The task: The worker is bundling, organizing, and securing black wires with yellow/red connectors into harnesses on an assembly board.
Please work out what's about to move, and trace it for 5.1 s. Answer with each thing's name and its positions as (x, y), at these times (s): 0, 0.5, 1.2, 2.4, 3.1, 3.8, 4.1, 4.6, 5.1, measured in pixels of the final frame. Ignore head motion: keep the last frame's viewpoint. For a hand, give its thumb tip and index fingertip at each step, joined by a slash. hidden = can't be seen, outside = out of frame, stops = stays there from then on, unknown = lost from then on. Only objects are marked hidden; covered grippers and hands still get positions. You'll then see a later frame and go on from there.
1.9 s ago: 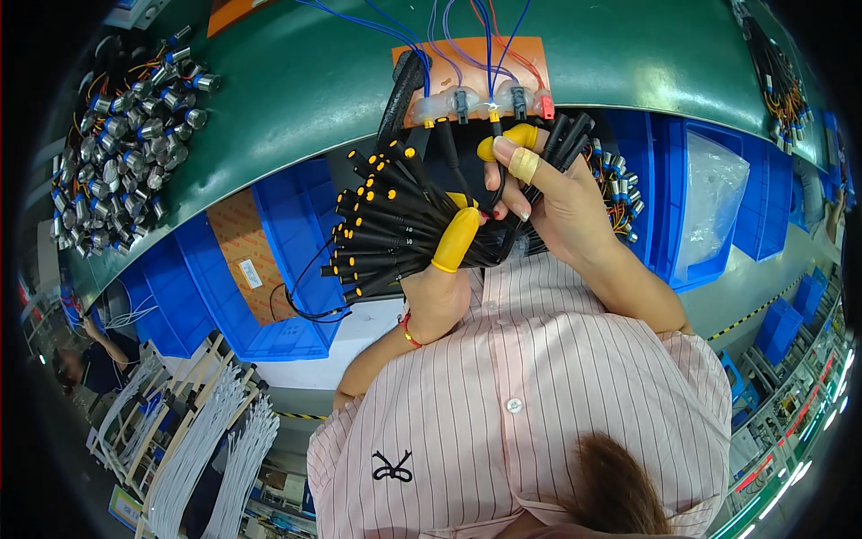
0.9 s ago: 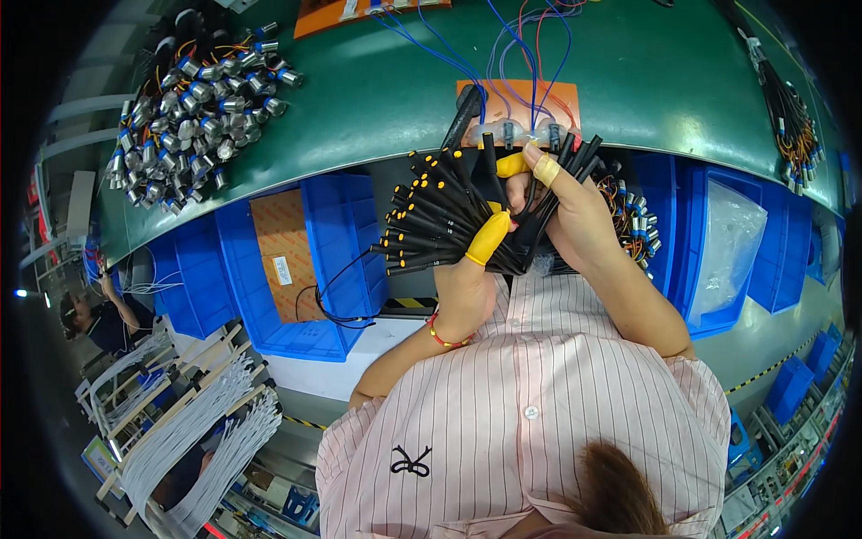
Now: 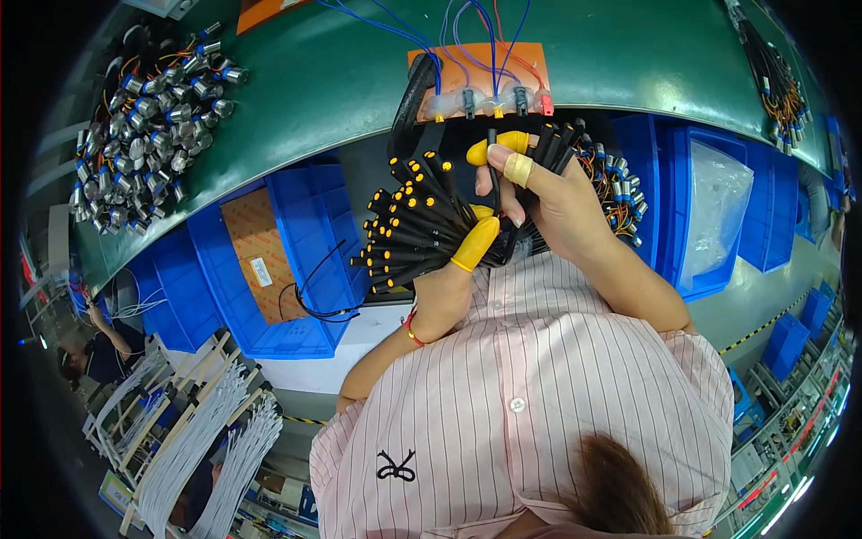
bundle of black cables with yellow connectors: (439, 226) (454, 207) (435, 199) (437, 208) (435, 211) (431, 201) (433, 194) (428, 184) (434, 202)
left hand: (483, 237)/(469, 209) (497, 237)/(504, 210) (481, 205)/(480, 191) (474, 206)/(482, 200) (477, 215)/(480, 202) (468, 209)/(475, 185) (460, 200)/(469, 178) (458, 192)/(468, 176) (466, 210)/(471, 193)
right hand: (499, 148)/(480, 159) (507, 138)/(501, 153) (508, 125)/(493, 144) (508, 162)/(505, 138) (494, 141)/(487, 158) (509, 127)/(494, 145) (507, 123)/(492, 140) (502, 122)/(485, 139) (496, 162)/(492, 194)

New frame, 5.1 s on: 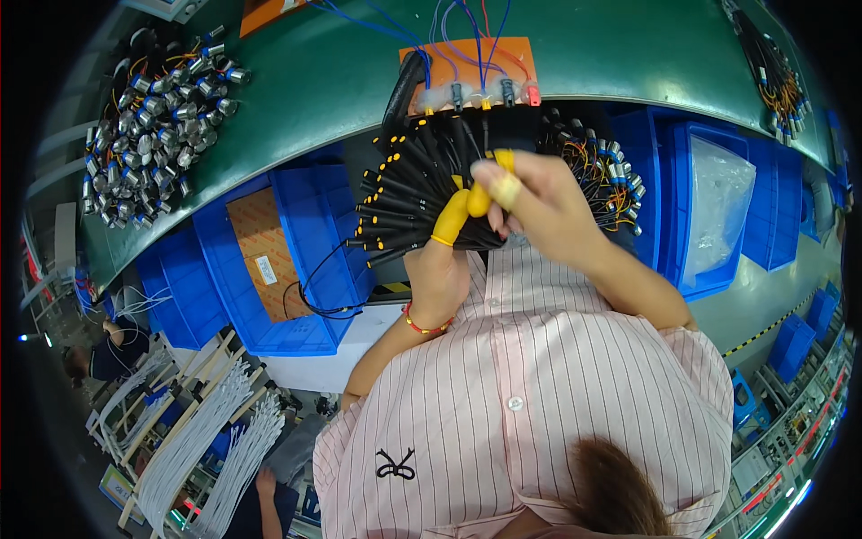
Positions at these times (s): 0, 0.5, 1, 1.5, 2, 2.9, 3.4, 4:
bundle of black cables with yellow connectors: (426, 191) (432, 194) (440, 188) (429, 177) (429, 188) (438, 184) (437, 178) (432, 176)
left hand: (458, 199)/(463, 183) (479, 211)/(475, 187) (490, 207)/(486, 184) (470, 186)/(479, 166) (457, 195)/(464, 182) (486, 200)/(488, 187) (481, 189)/(484, 171) (470, 185)/(481, 171)
right hand: (485, 150)/(483, 182) (486, 132)/(469, 146) (498, 123)/(480, 146) (491, 111)/(479, 144) (496, 155)/(499, 199) (501, 125)/(495, 150) (502, 113)/(499, 142) (493, 110)/(504, 154)

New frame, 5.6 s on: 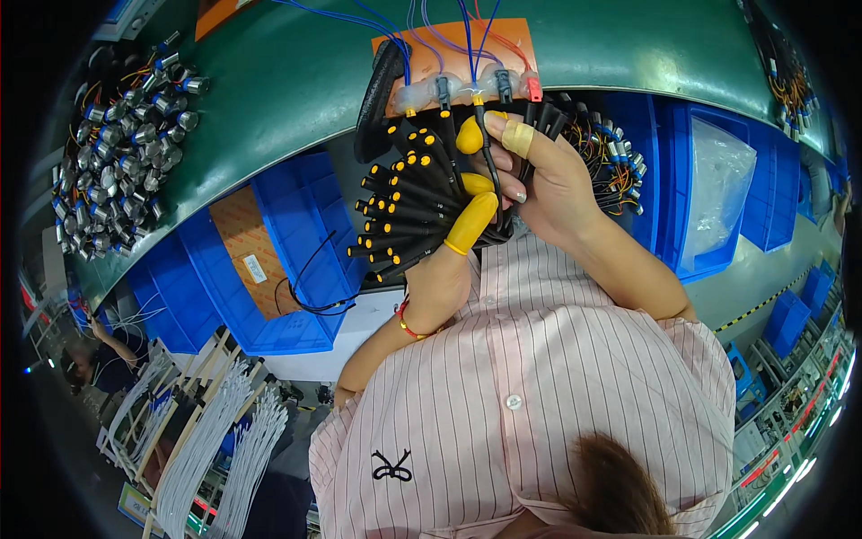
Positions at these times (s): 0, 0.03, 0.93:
bundle of black cables with yellow connectors: (428, 202) (429, 202) (409, 190)
left hand: (483, 210)/(483, 189) (480, 207)/(480, 186) (446, 204)/(460, 182)
right hand: (500, 117)/(483, 136) (499, 116)/(483, 134) (479, 121)/(457, 139)

